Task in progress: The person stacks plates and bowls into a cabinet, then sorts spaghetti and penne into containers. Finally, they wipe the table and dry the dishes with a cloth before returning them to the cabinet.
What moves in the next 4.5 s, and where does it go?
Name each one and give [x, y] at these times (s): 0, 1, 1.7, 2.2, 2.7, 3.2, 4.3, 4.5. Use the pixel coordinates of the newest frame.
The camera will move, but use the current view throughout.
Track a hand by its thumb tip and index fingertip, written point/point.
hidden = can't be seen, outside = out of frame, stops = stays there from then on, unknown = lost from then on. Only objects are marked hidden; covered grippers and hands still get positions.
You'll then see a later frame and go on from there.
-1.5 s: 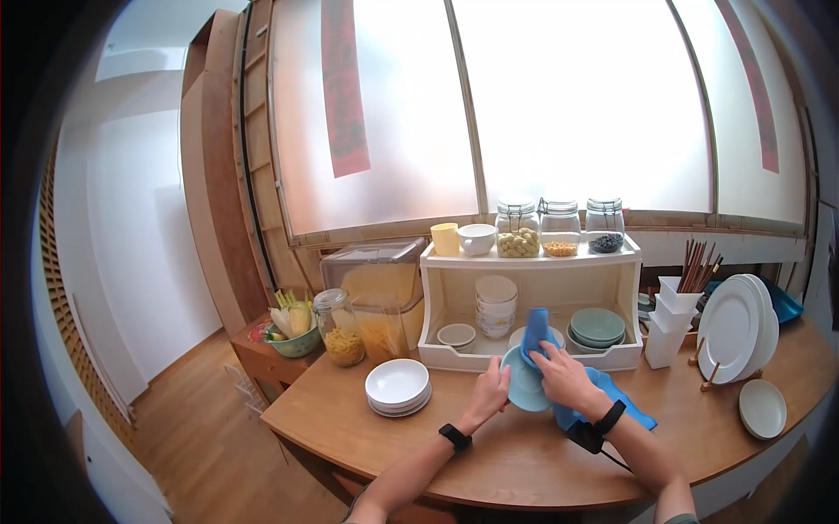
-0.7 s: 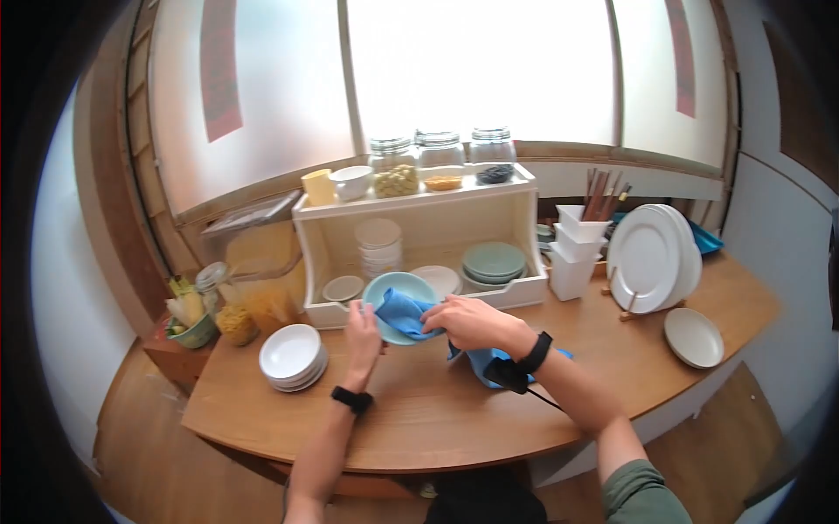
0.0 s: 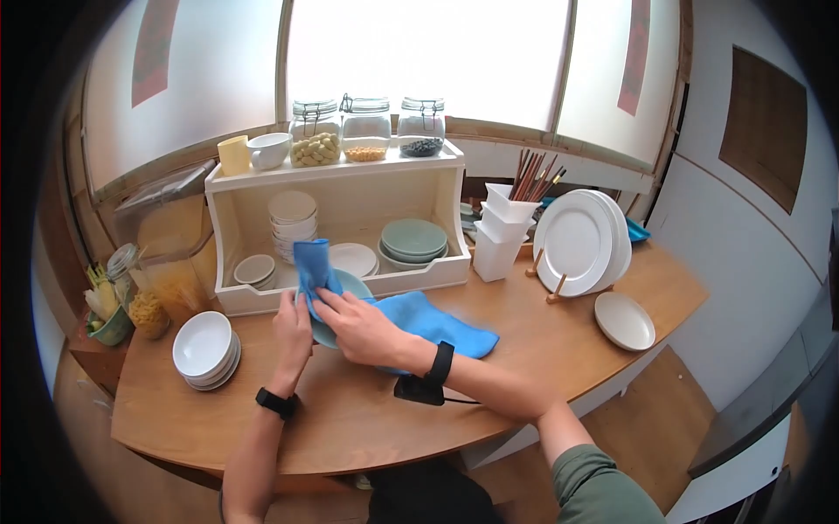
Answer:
light blue saucer: [336, 307] [337, 306] [320, 300] [318, 296] [334, 307] [311, 292] [346, 300] [341, 282]
blue cloth: [409, 318] [308, 278] [333, 299] [329, 297] [319, 278] [399, 339] [417, 332] [409, 326]
left hand: [299, 292]/[304, 296] [295, 288]/[300, 289] [286, 287]/[290, 291] [286, 286]/[289, 290] [306, 290]/[308, 299] [279, 281]/[286, 285] [308, 289]/[314, 288] [313, 286]/[315, 278]
right hand: [342, 328]/[316, 301] [353, 323]/[315, 306] [366, 335]/[339, 326] [374, 325]/[345, 319] [355, 326]/[318, 305] [388, 312]/[360, 307] [357, 278]/[349, 262] [362, 261]/[352, 244]

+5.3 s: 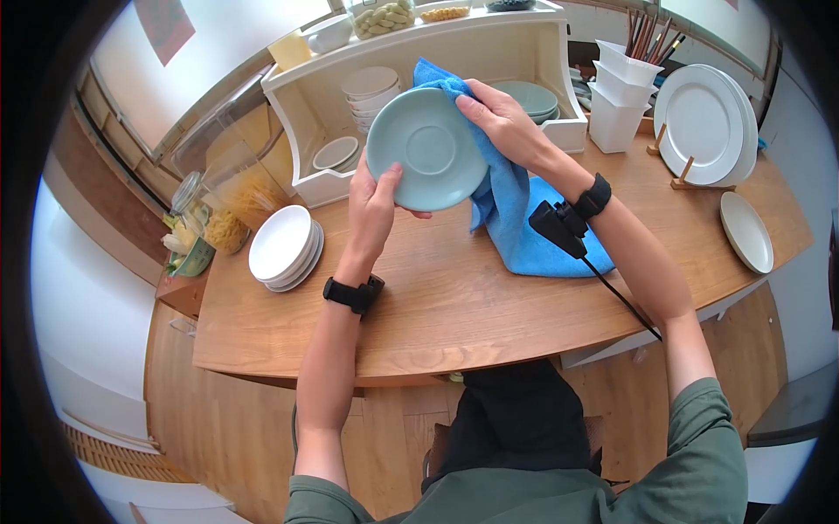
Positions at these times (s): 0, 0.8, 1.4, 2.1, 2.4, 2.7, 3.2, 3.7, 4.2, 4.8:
light blue saucer: [427, 149] [456, 211] [429, 175] [418, 131] [448, 171] [442, 172] [433, 187] [417, 166] [406, 160] [277, 220]
blue cloth: [511, 203] [528, 216] [516, 204] [497, 209] [530, 204] [529, 203] [532, 173] [514, 207] [536, 207] [554, 193]
left hand: [398, 159]/[400, 142] [431, 186]/[429, 177] [394, 162]/[399, 154] [398, 152]/[412, 147] [395, 149]/[426, 166] [396, 150]/[425, 164] [379, 152]/[410, 162] [364, 147]/[391, 151] [357, 146]/[381, 151] [238, 208]/[254, 212]
right hand: [461, 97]/[453, 101] [446, 174]/[410, 163] [431, 134]/[425, 109] [452, 98]/[441, 96] [448, 125]/[456, 117] [451, 119]/[460, 106] [427, 166]/[409, 144] [467, 139]/[454, 124] [478, 204]/[475, 189] [473, 203]/[475, 190]

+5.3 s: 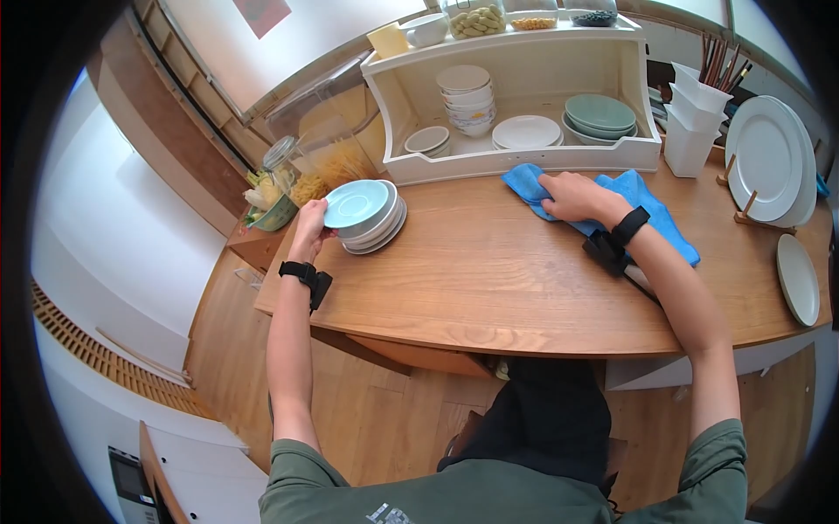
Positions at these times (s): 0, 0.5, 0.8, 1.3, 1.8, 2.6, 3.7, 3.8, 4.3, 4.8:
blue cloth: [621, 204] [622, 203] [620, 201] [623, 202] [624, 200] [623, 198] [614, 201] [613, 187] [539, 230] [575, 193]
white saucer: [526, 132] [526, 132] [526, 132] [526, 132] [526, 132] [522, 131] [481, 176] [478, 179] [465, 168] [465, 176]
left hand: [323, 196]/[330, 205] [332, 198]/[334, 206] [336, 204]/[332, 208] [339, 197]/[328, 201] [487, 140]/[473, 145] [494, 135]/[480, 141] [478, 176]/[476, 160] [480, 175]/[479, 157] [469, 167]/[469, 144] [469, 166]/[468, 146]
right hand: [548, 203]/[551, 191] [549, 202]/[552, 193] [548, 202]/[551, 192] [548, 202]/[552, 192] [546, 203]/[549, 192] [545, 202]/[551, 191] [578, 171]/[568, 145] [578, 146]/[570, 119] [507, 189]/[485, 176] [546, 138]/[533, 122]

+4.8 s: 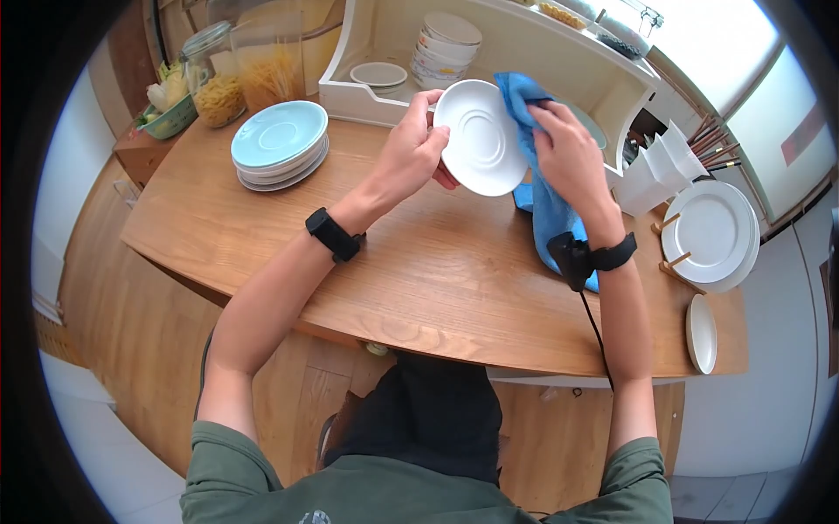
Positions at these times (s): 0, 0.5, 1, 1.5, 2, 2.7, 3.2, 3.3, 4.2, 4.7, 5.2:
blue cloth: [547, 196] [647, 154] [650, 169] [520, 150] [545, 134] [541, 169] [553, 173] [556, 173] [549, 174] [545, 169] [543, 177]
white saucer: [481, 138] [476, 132] [476, 133] [472, 115] [481, 141] [459, 113] [482, 158] [484, 157] [480, 157] [484, 156] [455, 107]
left hand: [450, 123]/[452, 99] [442, 117]/[442, 95] [441, 118]/[442, 97] [458, 127]/[455, 98] [455, 127]/[458, 98] [430, 110]/[427, 87] [451, 126]/[460, 106] [453, 130]/[461, 108] [452, 125]/[461, 106] [461, 137]/[463, 117] [428, 106]/[426, 84]
right hand: [541, 130]/[534, 108] [713, 116]/[702, 99] [718, 119]/[706, 103] [461, 184]/[450, 129] [489, 149]/[481, 103] [458, 175]/[445, 143] [475, 164]/[460, 125] [479, 159]/[466, 119] [471, 165]/[460, 122] [482, 156]/[474, 111] [470, 170]/[443, 145]

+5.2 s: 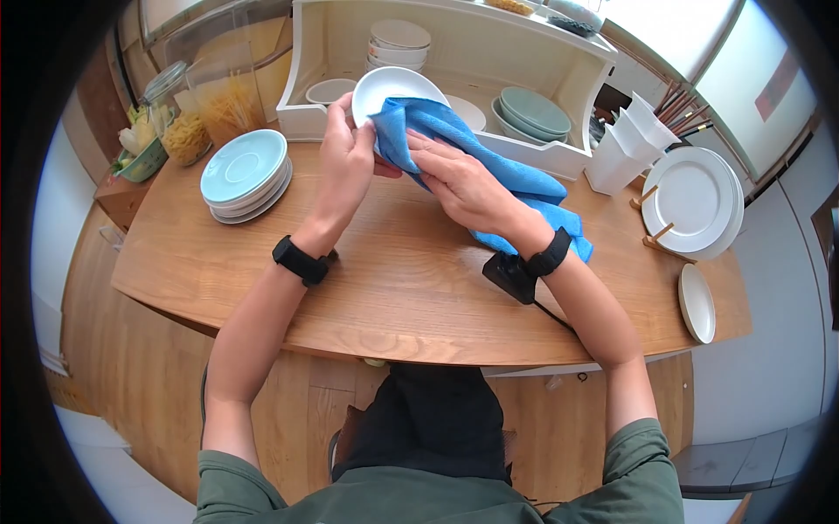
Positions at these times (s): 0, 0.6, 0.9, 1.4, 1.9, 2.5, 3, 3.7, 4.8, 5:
blue cloth: [498, 170] [505, 193] [514, 206] [514, 206] [458, 192] [471, 213] [489, 210] stops
white saucer: [401, 115] [440, 147] [443, 178] [438, 181] [382, 120] [332, 90] [243, 131] [236, 152] [240, 158] [239, 160]
left hand: [374, 118]/[371, 96] [397, 133]/[404, 103] [404, 146]/[419, 118] [404, 138]/[416, 114] [335, 103]/[343, 88] [280, 95]/[285, 86] [208, 127]/[218, 121] [205, 148]/[208, 142] [210, 149]/[211, 135] [209, 153]/[206, 144]
right hand: [424, 175]/[393, 155] [479, 128]/[466, 103] [476, 139]/[453, 123] [471, 140]/[443, 128] [436, 140]/[425, 116] [445, 219]/[425, 213] [465, 194]/[449, 187] stops

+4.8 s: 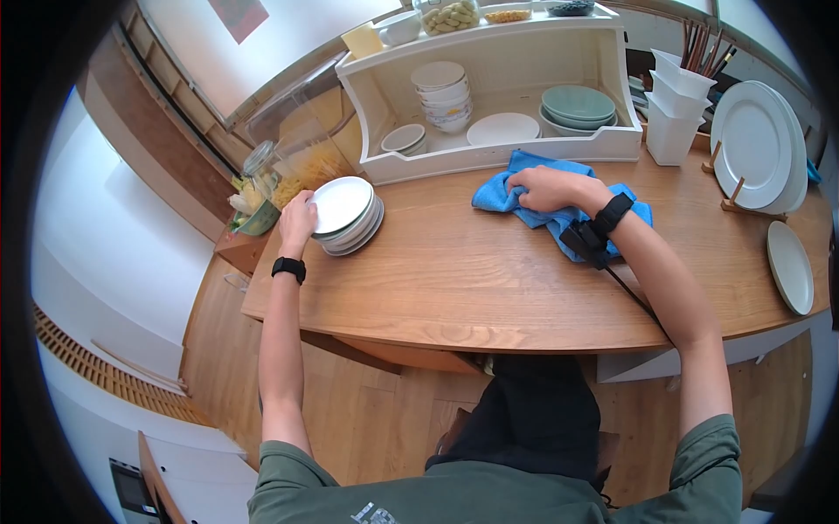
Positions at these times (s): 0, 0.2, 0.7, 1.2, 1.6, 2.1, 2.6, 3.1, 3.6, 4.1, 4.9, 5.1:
blue cloth: [553, 208] [553, 209] [554, 209] [554, 211] [555, 208] [554, 209] [548, 203] [584, 182] [528, 201] [532, 198] [522, 217] [540, 206]
plain white plate: [502, 130] [502, 130] [502, 130] [502, 130] [502, 130] [505, 130] [486, 106] [471, 135] [479, 173] [466, 171] [440, 156] [418, 148]
left hand: [312, 203]/[311, 193] [312, 206]/[308, 200] [314, 211]/[312, 212] [391, 154]/[386, 158] [473, 127]/[456, 135] [477, 133]/[456, 142] [457, 97]/[452, 99] [453, 139]/[456, 130] [461, 143]/[466, 134] [446, 129]/[458, 125] [423, 126]/[436, 122] [396, 125]/[410, 116]
right hand: [524, 199]/[512, 197] [524, 201]/[512, 197] [524, 200]/[511, 197] [522, 202]/[510, 196] [522, 202]/[510, 197] [522, 201]/[510, 198] [523, 201]/[510, 195] [548, 137]/[542, 127] [490, 180]/[472, 148] [500, 152]/[471, 129] [497, 177]/[458, 161] [517, 166]/[485, 156]

